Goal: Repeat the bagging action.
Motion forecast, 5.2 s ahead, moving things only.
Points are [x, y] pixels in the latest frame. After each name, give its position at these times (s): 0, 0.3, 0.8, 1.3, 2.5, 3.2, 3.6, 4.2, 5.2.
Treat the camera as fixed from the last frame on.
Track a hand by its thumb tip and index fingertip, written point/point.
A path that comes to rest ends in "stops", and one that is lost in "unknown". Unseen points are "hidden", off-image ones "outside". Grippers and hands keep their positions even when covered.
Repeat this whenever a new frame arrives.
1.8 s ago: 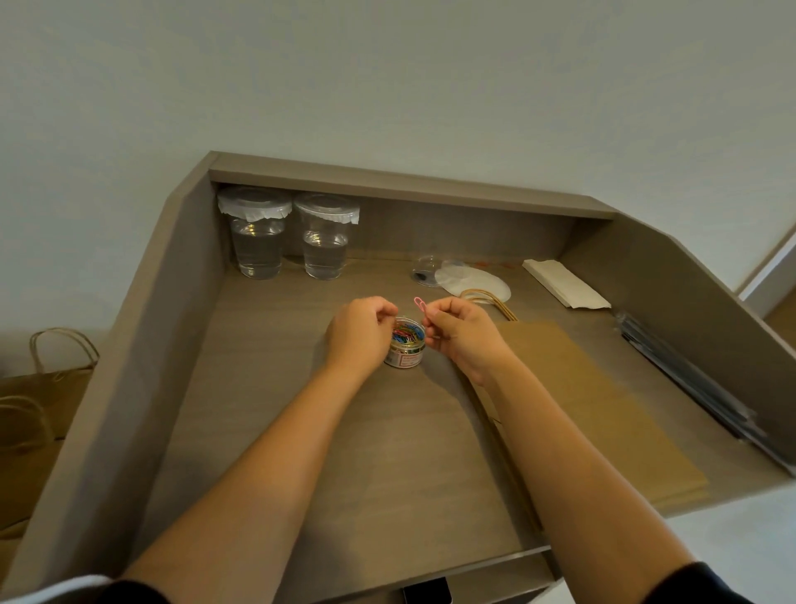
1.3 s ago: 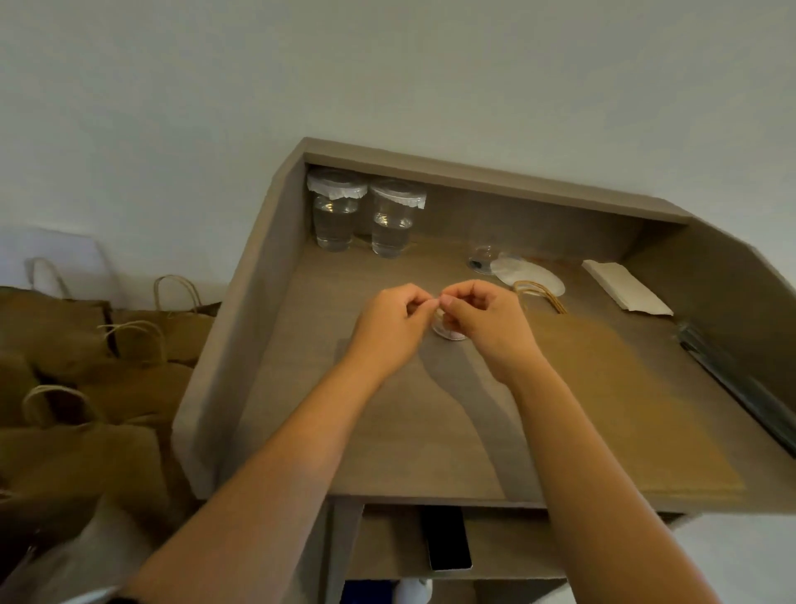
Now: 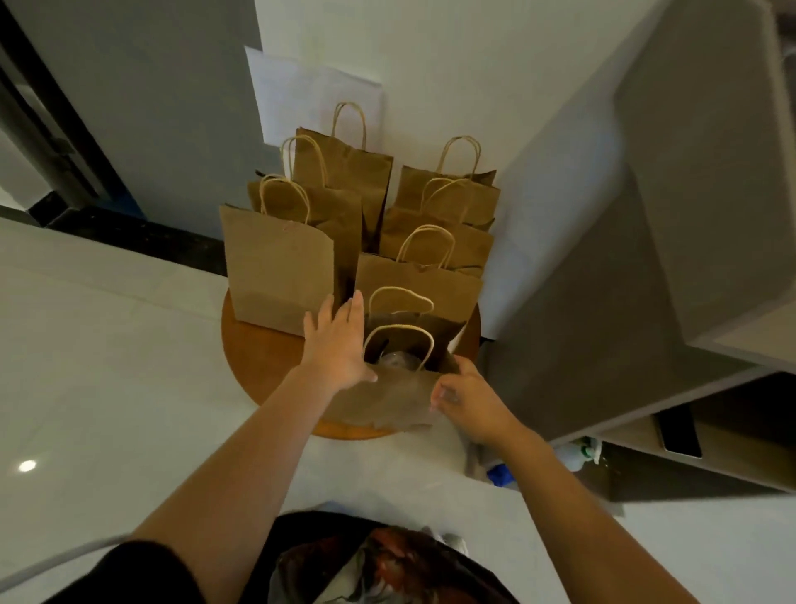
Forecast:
pink paper clip: [438, 394] hidden hidden hidden [403, 337] hidden hidden hidden hidden
brown paper bag with handles: [392, 391] [392, 386] [388, 386] [390, 386] [398, 391] [393, 387] [308, 364] [289, 348] [268, 318]
left hand: [380, 369]/[359, 286] [392, 352]/[398, 311] [393, 353]/[399, 337] [392, 341]/[394, 341] [403, 338]/[400, 352] [395, 330]/[389, 344] [291, 296]/[286, 306] [249, 281]/[227, 259] outside
right hand: [430, 400]/[428, 407] [432, 371]/[429, 376] [435, 358]/[432, 364] [433, 347]/[430, 342] [408, 328]/[401, 337] [395, 331]/[389, 336] [310, 293]/[291, 291] [258, 286]/[247, 279] outside

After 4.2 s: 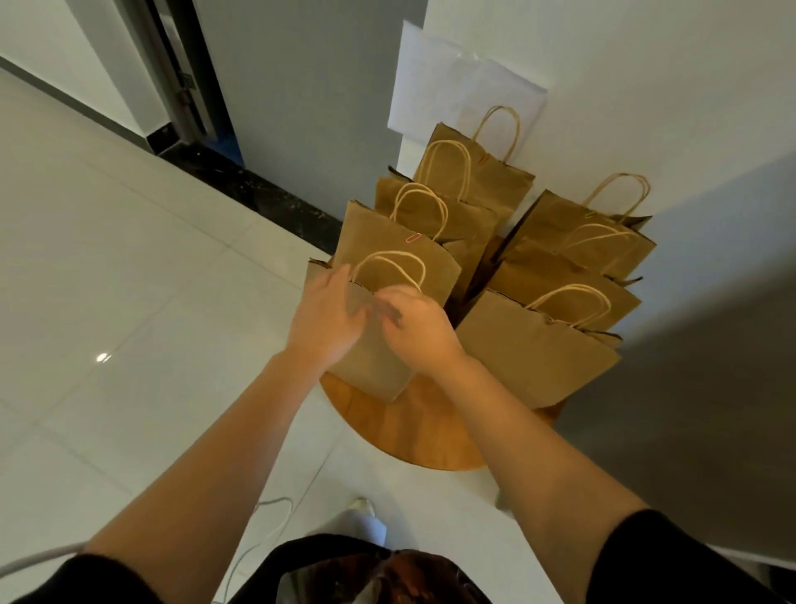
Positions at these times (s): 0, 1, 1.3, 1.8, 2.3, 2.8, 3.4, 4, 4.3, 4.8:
brown paper bag with handles: [368, 349] [352, 323] stops
left hand: [371, 299]/[352, 268] outside outside outside outside outside outside unknown
right hand: [382, 310]/[370, 297] outside outside outside outside unknown

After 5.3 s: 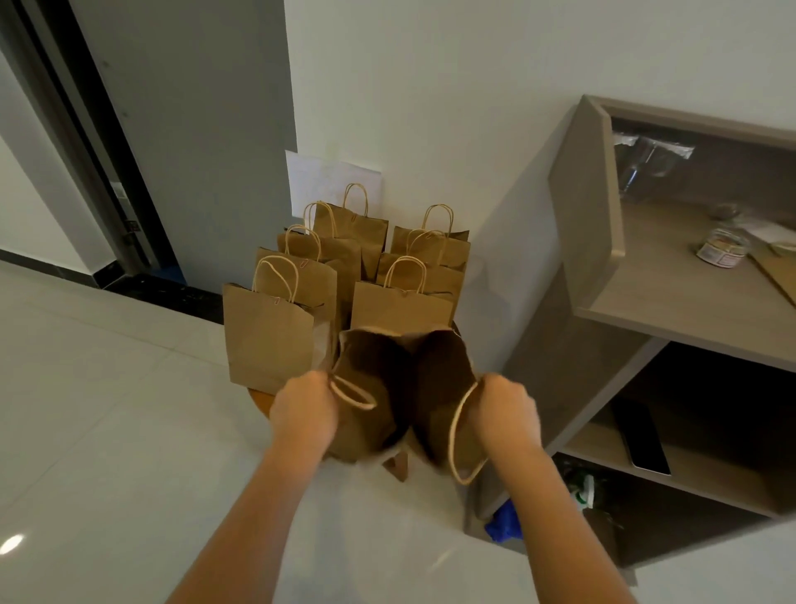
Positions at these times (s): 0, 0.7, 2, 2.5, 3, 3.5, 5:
brown paper bag with handles: [403, 396] [417, 415] [374, 337] [371, 325] [403, 322] stops
lidded clear plastic cup of water: [652, 167] [652, 167] [652, 167] [652, 167] [652, 167] [652, 167] [660, 225]
left hand: [328, 380]/[331, 387] [369, 373]/[352, 322] [322, 343]/[330, 306] [367, 299]/[358, 275] [546, 191]/[541, 200] [678, 151]/[675, 161] [678, 184]/[663, 189]
right hand: [477, 392]/[473, 392] [462, 380]/[456, 382] [426, 347]/[442, 304] [415, 324]/[446, 287] [547, 210]/[559, 197] [685, 171]/[684, 165] [654, 209]/[706, 160]

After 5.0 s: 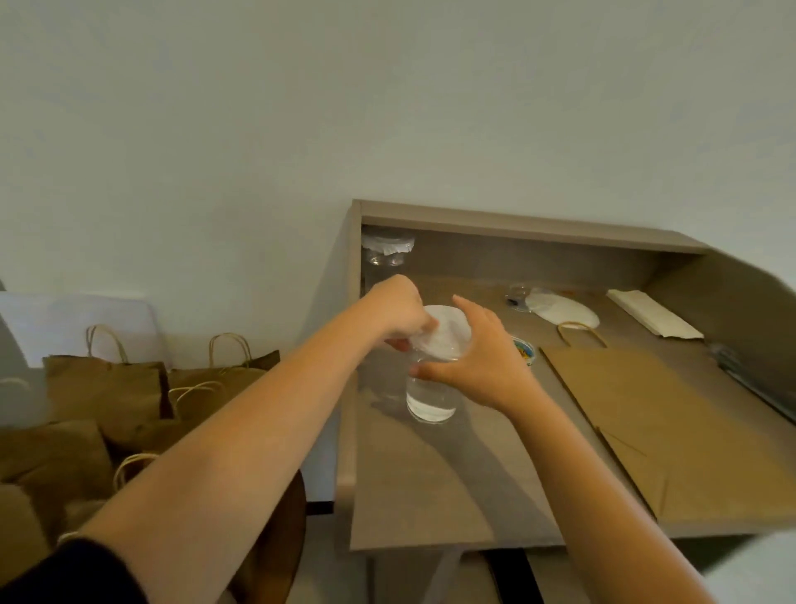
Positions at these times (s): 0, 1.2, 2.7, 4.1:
lidded clear plastic cup of water: [435, 364] [72, 522] outside outside
left hand: [436, 323]/[426, 325] outside/[51, 479] outside/[85, 539] outside/[85, 552]
right hand: [409, 367]/[456, 290] [8, 556]/[81, 420] outside/[114, 596] outside/[136, 603]

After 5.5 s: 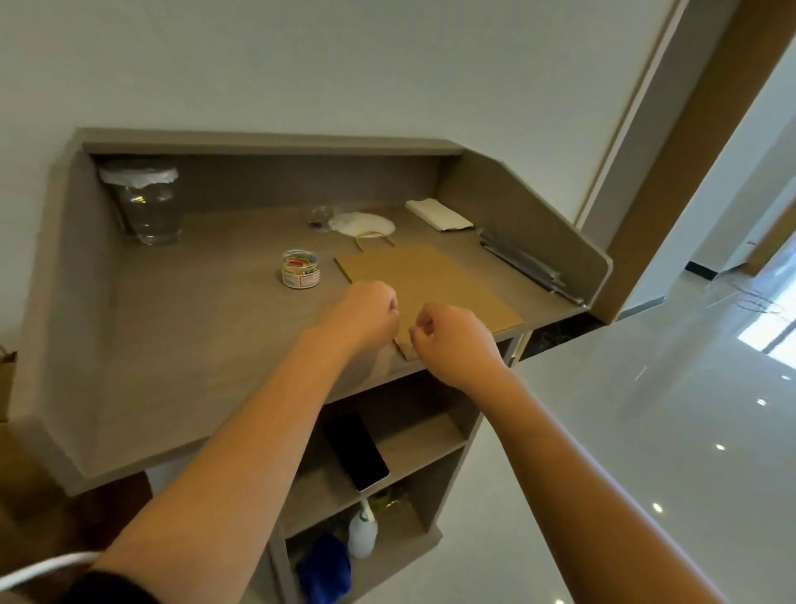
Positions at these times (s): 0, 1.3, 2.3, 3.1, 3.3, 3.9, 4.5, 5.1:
white paper napkin: [439, 214] [442, 198] [449, 217] [463, 215] [466, 215] [464, 207] [311, 323] outside
wrapped black straw: hidden hidden hidden hidden [516, 264] [448, 229] [298, 320] outside
left hand: [391, 308]/[393, 319] [432, 221]/[436, 229] [439, 216]/[432, 215] [454, 218]/[452, 213] [457, 217]/[457, 214] [455, 208]/[457, 204] [308, 325]/[314, 302] outside
right hand: [411, 323]/[413, 321] [440, 213]/[443, 227] [481, 235]/[480, 236] [493, 228]/[491, 228] [495, 212]/[492, 211] [450, 170]/[451, 162] [290, 273]/[279, 258] outside

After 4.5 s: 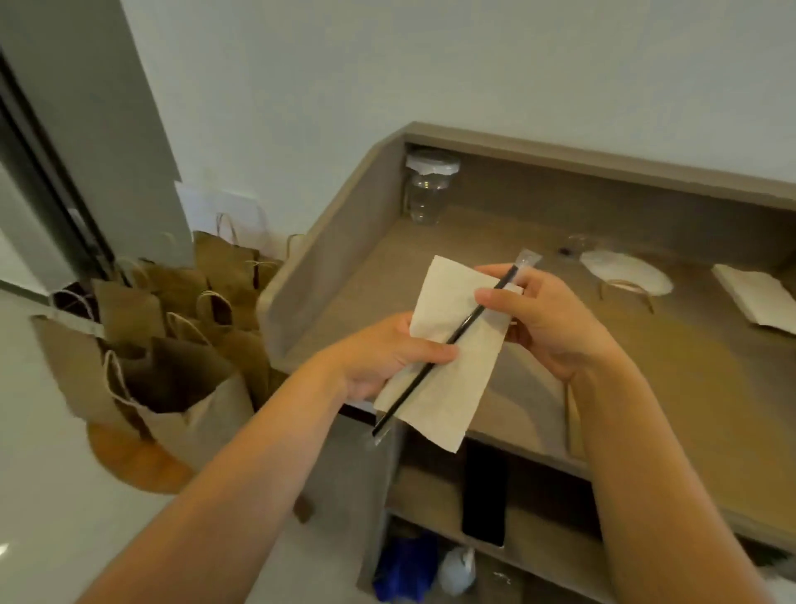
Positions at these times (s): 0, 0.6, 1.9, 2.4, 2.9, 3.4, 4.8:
white paper napkin: [448, 351] [138, 391] hidden hidden hidden hidden hidden
wrapped black straw: [453, 340] [141, 382] hidden hidden hidden hidden hidden
left hand: [460, 351]/[478, 332] [136, 390]/[144, 384] [169, 320]/[182, 325] [274, 209]/[274, 222] [487, 240]/[491, 251] [510, 305]/[518, 273] [498, 230]/[496, 241]
right hand: [470, 291]/[468, 271] [157, 345]/[154, 338] [169, 355]/[167, 354] [244, 239]/[238, 242] [499, 279]/[494, 289] [520, 285]/[518, 286] [499, 246]/[489, 244]

